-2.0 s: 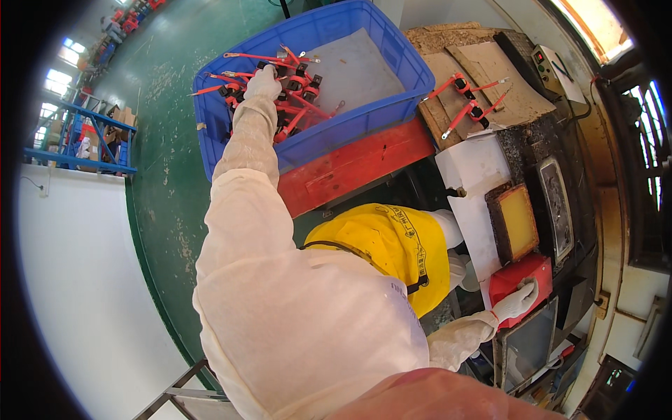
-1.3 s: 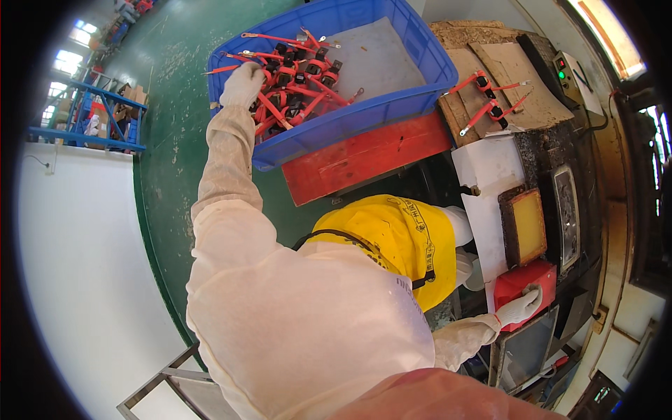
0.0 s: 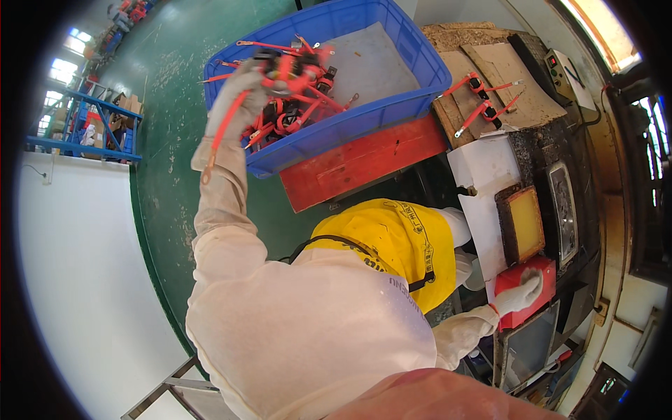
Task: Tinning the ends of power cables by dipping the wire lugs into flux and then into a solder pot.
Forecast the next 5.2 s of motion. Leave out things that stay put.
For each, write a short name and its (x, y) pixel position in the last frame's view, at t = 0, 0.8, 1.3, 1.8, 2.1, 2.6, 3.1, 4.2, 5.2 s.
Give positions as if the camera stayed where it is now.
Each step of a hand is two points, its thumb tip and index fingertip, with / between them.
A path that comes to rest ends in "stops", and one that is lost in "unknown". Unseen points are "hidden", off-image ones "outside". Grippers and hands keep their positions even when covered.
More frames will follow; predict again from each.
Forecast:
red cable coil with black core: (279, 73) (421, 221) (414, 228) (398, 242) (395, 239) (392, 245) (416, 241) (512, 299) (528, 294)
red cable coil with black core: hidden hidden (281, 72) (306, 32) (419, 162) (414, 233) (443, 232) (537, 320) (531, 315)
left hand: (259, 74)/(271, 59) (381, 154)/(388, 144) (289, 81)/(271, 74) (299, 49)/(303, 20) (410, 145)/(432, 153) (411, 226)/(424, 238) (449, 223)/(463, 216) (524, 276)/(520, 283) (523, 306)/(532, 282)
right hand: (538, 275)/(538, 266) (452, 227)/(425, 215) (444, 237)/(422, 227) (429, 246)/(410, 242) (424, 246)/(408, 242) (425, 253)/(418, 242) (461, 253)/(442, 255) (526, 349)/(512, 343) (520, 338)/(518, 328)

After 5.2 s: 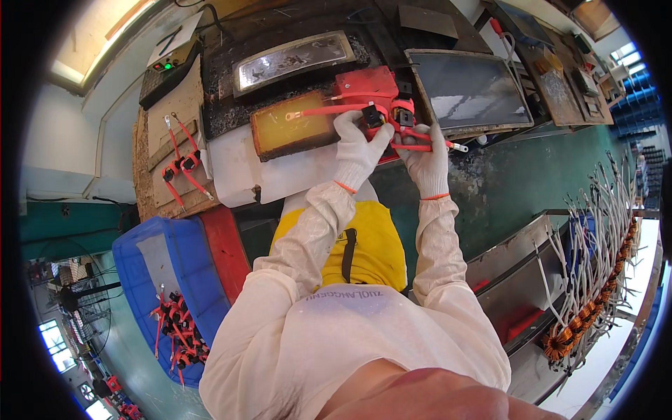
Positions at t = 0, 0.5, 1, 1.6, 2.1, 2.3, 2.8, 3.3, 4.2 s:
red cable coil with black core: (375, 119) (381, 111) (384, 113) (374, 103) (376, 105) (378, 103) (373, 104) (376, 105) (375, 114)
red cable coil with black core: (403, 113) (403, 110) (404, 115) (397, 93) (398, 94) (395, 88) (380, 86) (382, 85) (370, 89)
left hand: (388, 126)/(361, 111) (394, 128)/(368, 99) (398, 147)/(376, 96) (395, 125)/(361, 94) (394, 122)/(360, 95) (394, 121)/(360, 94) (391, 122)/(356, 97) (392, 122)/(361, 98) (391, 130)/(358, 106)
right hand: (438, 125)/(421, 131) (438, 116)/(449, 99) (391, 132)/(397, 83) (387, 99)/(389, 70) (388, 99)/(384, 80) (393, 95)/(380, 76) (385, 92)/(365, 75) (383, 93)/(366, 74) (372, 95)/(354, 79)

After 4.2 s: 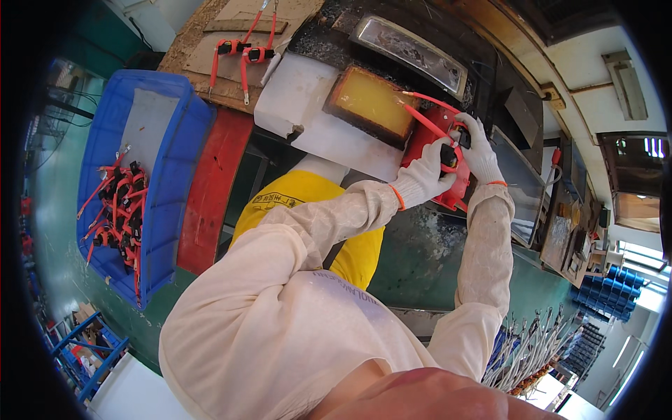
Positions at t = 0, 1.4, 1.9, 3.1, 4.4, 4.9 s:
red cable coil with black core: (448, 156) (447, 156) (453, 160) (457, 127) (297, 88) (298, 87)
red cable coil with black core: (461, 135) (462, 136) (468, 138) (481, 133) (467, 129) (465, 119)
left hand: (449, 178)/(441, 139) (452, 178)/(441, 142) (451, 180)/(446, 146) (451, 146)/(452, 114) (293, 103)/(294, 76) (296, 101)/(292, 79)
right hand: (457, 141)/(457, 119) (454, 140)/(463, 120) (463, 136)/(473, 124) (476, 133)/(483, 125) (459, 123)/(474, 117) (458, 113)/(472, 105)

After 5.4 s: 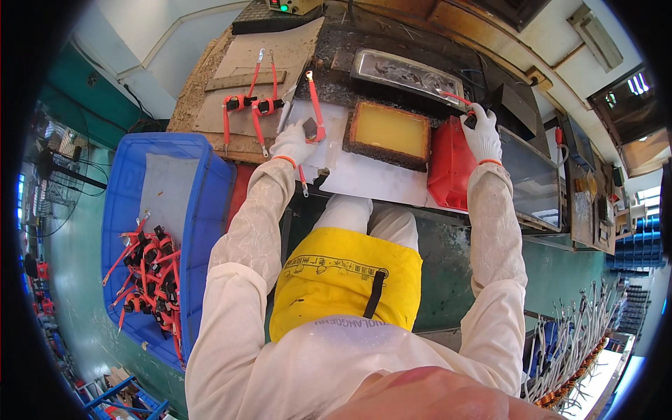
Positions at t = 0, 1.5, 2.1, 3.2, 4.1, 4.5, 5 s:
red cable coil with black core: (313, 130) (313, 131) (312, 131) (313, 132) (310, 132) (307, 133) (299, 132)
red cable coil with black core: (471, 119) (467, 114) (466, 114) (474, 110) (497, 127) (482, 126) (478, 125)
right hand: (464, 118)/(473, 107) (461, 114)/(468, 106) (461, 115)/(468, 105) (469, 106)/(473, 102) (508, 116)/(504, 113) (497, 131)/(479, 124) (496, 135)/(478, 128)

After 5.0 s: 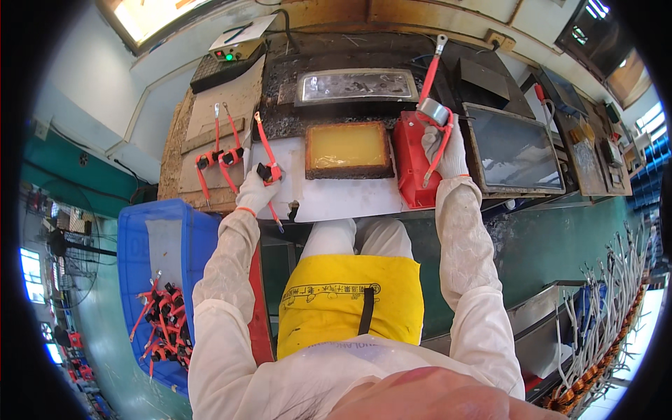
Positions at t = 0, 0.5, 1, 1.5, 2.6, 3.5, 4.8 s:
red cable coil with black core: (435, 111) (428, 113) (428, 114) (418, 107) (199, 160) (201, 150) (201, 150)
left hand: (278, 184)/(264, 172) (289, 162)/(275, 138) (428, 119)/(432, 102) (410, 111)/(409, 101) (206, 167)/(203, 161) (213, 170)/(198, 160) (254, 240)/(239, 232)
right hand: (457, 115)/(434, 114) (453, 115)/(431, 113) (448, 113)/(427, 106) (443, 111)/(420, 106) (446, 113)/(426, 111) (449, 115)/(430, 111) (287, 204)/(293, 196)

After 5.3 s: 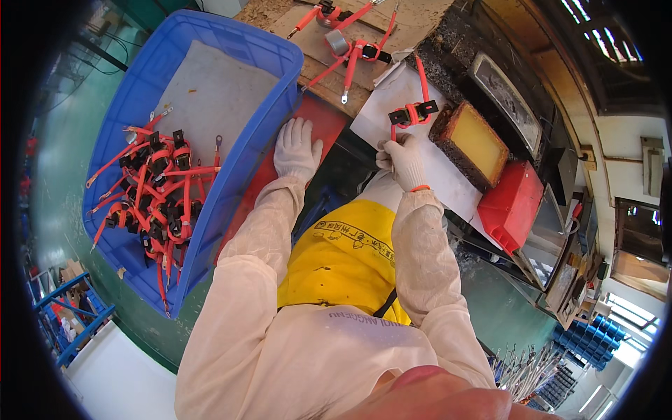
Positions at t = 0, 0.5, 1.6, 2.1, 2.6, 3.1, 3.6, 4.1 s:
red cable coil with black core: (413, 113) (419, 110) (554, 209) (534, 202) (533, 201) (544, 192) (543, 181) (543, 179)
right hand: (387, 141)/(388, 139) (395, 114)/(417, 116) (542, 220)/(567, 212) (527, 216)/(547, 200) (525, 216)/(546, 200) (534, 196)/(546, 202) (535, 184)/(546, 191) (535, 182)/(546, 190)

